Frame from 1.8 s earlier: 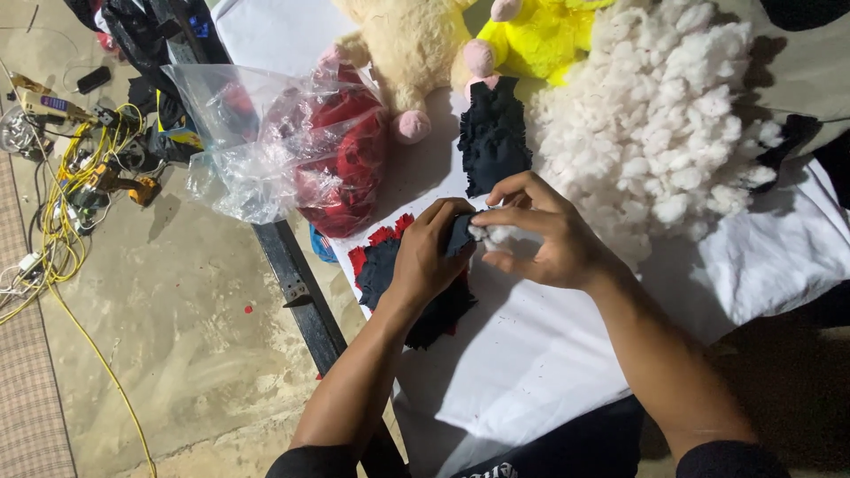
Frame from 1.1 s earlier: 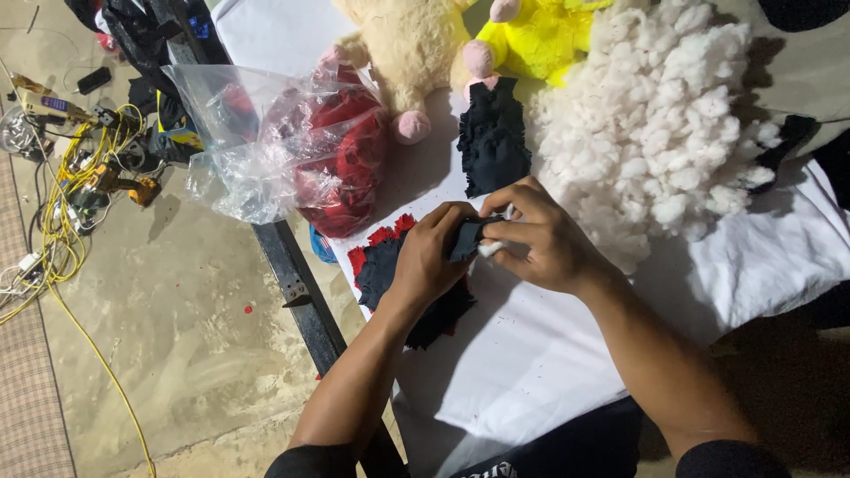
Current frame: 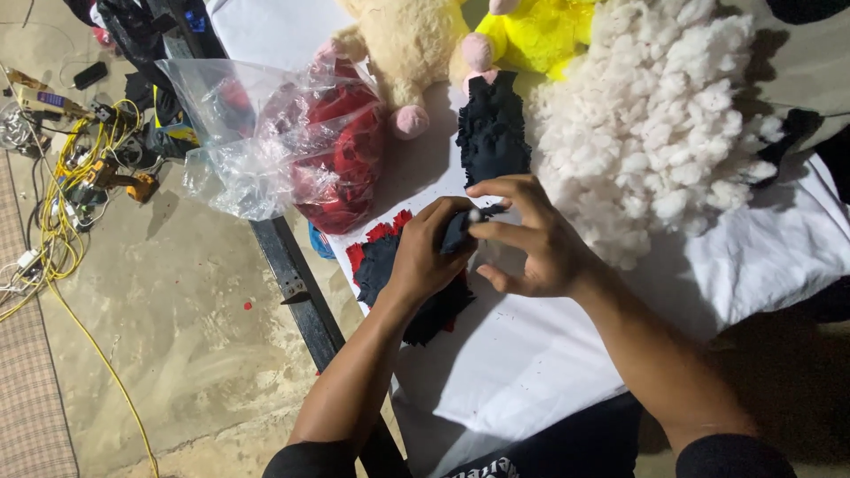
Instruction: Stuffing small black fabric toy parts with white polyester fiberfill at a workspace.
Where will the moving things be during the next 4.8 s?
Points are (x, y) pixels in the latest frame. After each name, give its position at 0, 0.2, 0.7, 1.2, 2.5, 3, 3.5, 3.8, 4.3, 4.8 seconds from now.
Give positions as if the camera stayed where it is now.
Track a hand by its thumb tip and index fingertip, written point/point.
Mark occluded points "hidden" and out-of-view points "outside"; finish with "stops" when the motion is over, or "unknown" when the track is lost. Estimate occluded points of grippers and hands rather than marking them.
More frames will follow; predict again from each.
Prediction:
black fabric toy part: (460, 231) (461, 231) (465, 234) (463, 231) (459, 236) (455, 213) (456, 224) (467, 237) (462, 235) (475, 233)
left hand: (471, 244)/(474, 211) (472, 244)/(475, 210) (479, 248)/(481, 215) (473, 242)/(472, 214) (461, 251)/(463, 215) (463, 230)/(446, 196) (436, 204)/(443, 222) (450, 218)/(457, 229) (424, 215)/(445, 214) (445, 217)/(459, 212)
right hand: (478, 267)/(464, 236) (499, 251)/(495, 207) (482, 261)/(478, 244) (477, 266)/(468, 231) (453, 270)/(471, 248) (478, 226)/(490, 218) (473, 236)/(461, 218) (462, 259)/(462, 246) (471, 252)/(460, 229) (473, 249)/(464, 233)

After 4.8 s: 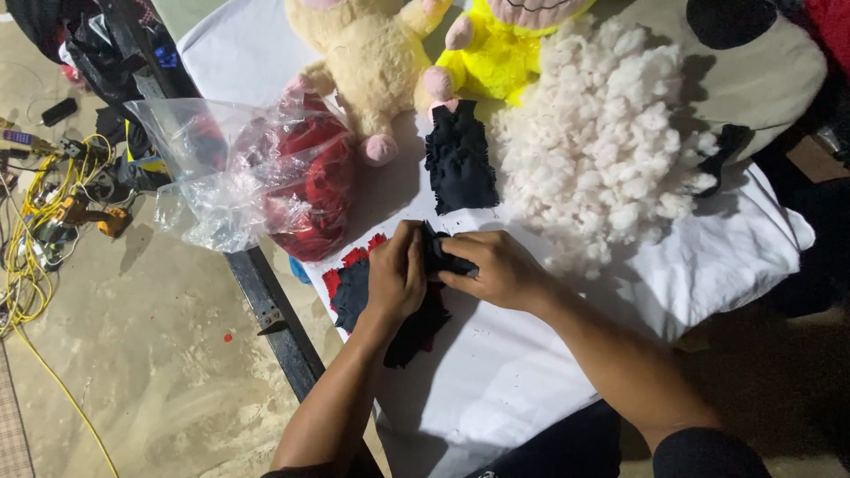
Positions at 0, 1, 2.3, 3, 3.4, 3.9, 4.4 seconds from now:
black fabric toy part: (444, 254) (452, 269) (419, 231) (417, 239) (423, 242) stops
tuft of white fiberfill: hidden hidden (452, 252) (464, 237) (466, 240) (463, 237) (449, 252)
left hand: (413, 240)/(427, 234) (436, 250)/(443, 251) (431, 245)/(401, 183) (424, 251)/(424, 218) (436, 254)/(432, 223) (443, 261)/(442, 225) (447, 259)/(442, 227)
right hand: (443, 269)/(433, 254) (455, 279)/(447, 277) (471, 228)/(464, 213) (472, 244)/(467, 229) (479, 238)/(461, 236) (470, 235)/(465, 214) (440, 262)/(439, 240)

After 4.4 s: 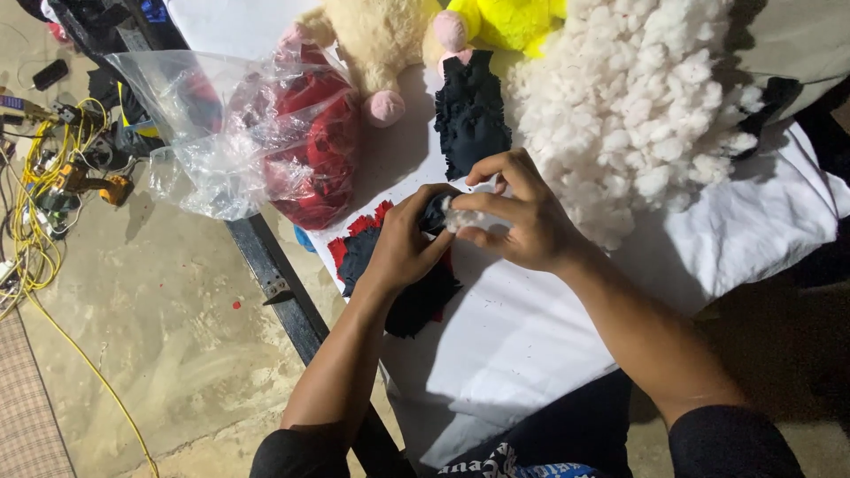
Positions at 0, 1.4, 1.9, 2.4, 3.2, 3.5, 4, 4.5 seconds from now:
black fabric toy part: (437, 212) (450, 229) (452, 233) (446, 228) (446, 231) (446, 235) (446, 213) (460, 228)
tuft of white fiberfill: (465, 219) (452, 234) hidden hidden hidden hidden hidden hidden
left hand: (460, 227)/(456, 193) (428, 206)/(454, 196) (438, 206)/(463, 193) (426, 204)/(450, 187) (422, 208)/(447, 195) (431, 202)/(455, 197) (415, 191)/(442, 184) (454, 203)/(459, 207)
right hand: (455, 230)/(453, 206) (468, 228)/(454, 229) (448, 256)/(452, 249) (443, 234)/(455, 218) (454, 245)/(444, 223) (457, 249)/(447, 240) (457, 228)/(446, 209) (476, 231)/(454, 224)

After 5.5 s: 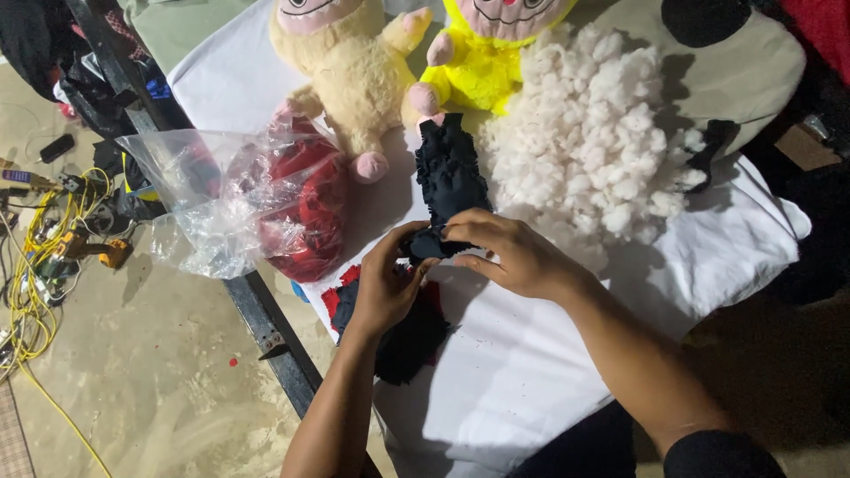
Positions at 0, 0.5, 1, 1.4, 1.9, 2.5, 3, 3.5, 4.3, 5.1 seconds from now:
black fabric toy part: (430, 244) (436, 249) (440, 249) (438, 254) (443, 257) (427, 249) (425, 248) (428, 264) (434, 272) (433, 271)
left hand: (434, 258)/(424, 222) (432, 264)/(436, 227) (431, 262)/(436, 226) (430, 268)/(439, 229) (437, 278)/(440, 214) (427, 269)/(413, 226) (440, 268)/(407, 228) (408, 247)/(419, 256) (410, 249)/(429, 250) (400, 252)/(418, 258)
right hand: (455, 257)/(438, 239) (459, 260)/(451, 247) (462, 259)/(458, 252) (455, 257)/(449, 262) (444, 272)/(460, 264) (447, 268)/(439, 255) (449, 266)/(450, 240) (448, 268)/(442, 269) (454, 273)/(429, 269) (436, 287)/(431, 270)

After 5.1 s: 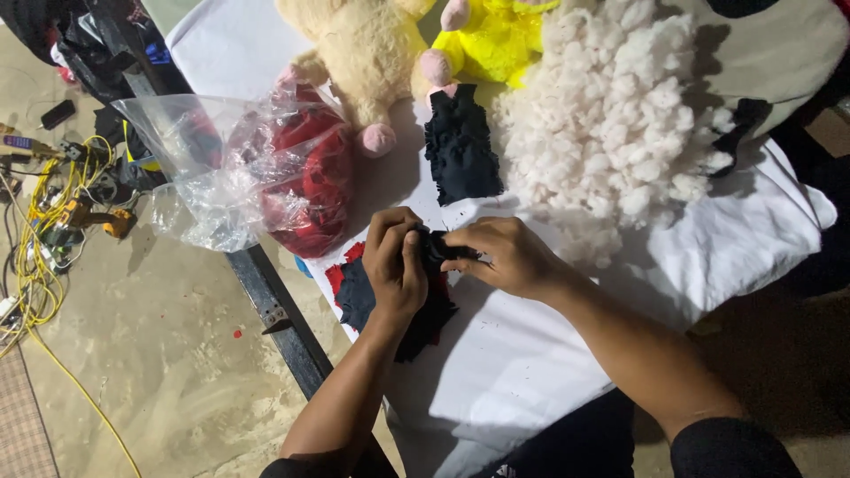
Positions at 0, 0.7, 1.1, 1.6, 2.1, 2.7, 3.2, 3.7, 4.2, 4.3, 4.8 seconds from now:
black fabric toy part: (442, 248) (463, 232) (455, 249) (461, 203) (457, 68) (466, 72) (459, 83) stops
left hand: (408, 228)/(426, 234) (441, 228)/(440, 210) (426, 226)/(434, 222) (450, 232)/(435, 181) (445, 86)/(433, 65) (456, 92)/(443, 66) (437, 80)/(431, 89) (405, 157)/(405, 152) (420, 335)/(393, 296) (416, 329)/(400, 305) (396, 326)/(393, 320)
right hand: (444, 265)/(440, 247) (478, 207)/(465, 189) (479, 214)/(458, 218) (481, 210)/(468, 186) (532, 188)/(539, 173) (498, 210)/(500, 195) (490, 212)/(491, 198) (469, 262)/(484, 266) (469, 270)/(465, 263) stops

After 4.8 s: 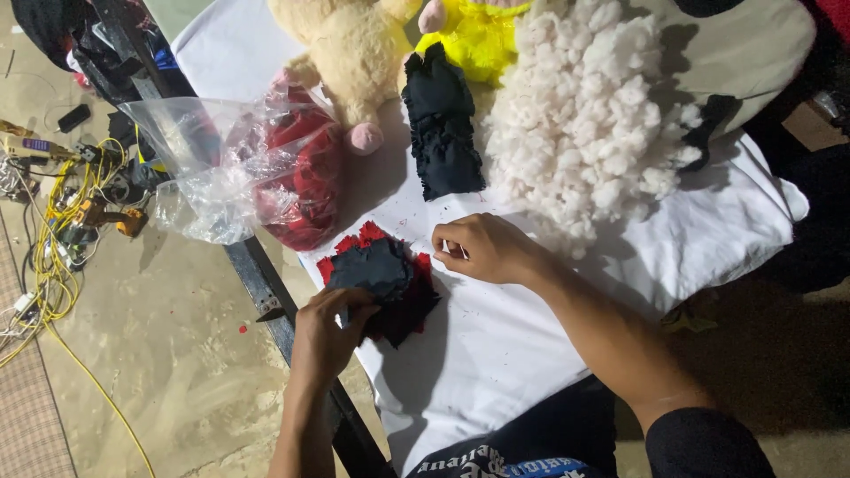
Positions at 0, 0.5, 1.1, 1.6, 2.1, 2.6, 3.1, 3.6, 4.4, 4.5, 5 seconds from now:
black fabric toy part: (369, 270) (325, 255) (417, 229) (429, 218) (433, 219) (432, 204) (420, 190) (417, 209) (400, 211) stops
black fabric toy part: hidden hidden hidden (343, 263) (335, 281) stops
tuft of white fiberfill: hidden hidden hidden hidden hidden hidden hidden hidden (629, 41) (640, 26) (467, 187)
left hand: (376, 310)/(373, 304) (322, 280)/(294, 277) (424, 227)/(410, 221) (359, 280)/(360, 274) (435, 223)/(421, 223) (432, 211)/(424, 215) (436, 223)/(416, 208) (411, 220)/(407, 216) (399, 213)/(399, 210) (399, 213)/(400, 209) (407, 213)/(403, 211)
right hand: (442, 255)/(442, 252) (429, 258)/(430, 252) (424, 240)/(427, 221) (447, 216)/(445, 187) (432, 218)/(446, 197) (425, 231)/(435, 204) (428, 210)/(430, 198) (436, 217)/(436, 203) (644, 27)/(639, 23) (666, 16)/(664, 7) (452, 182)/(448, 172)

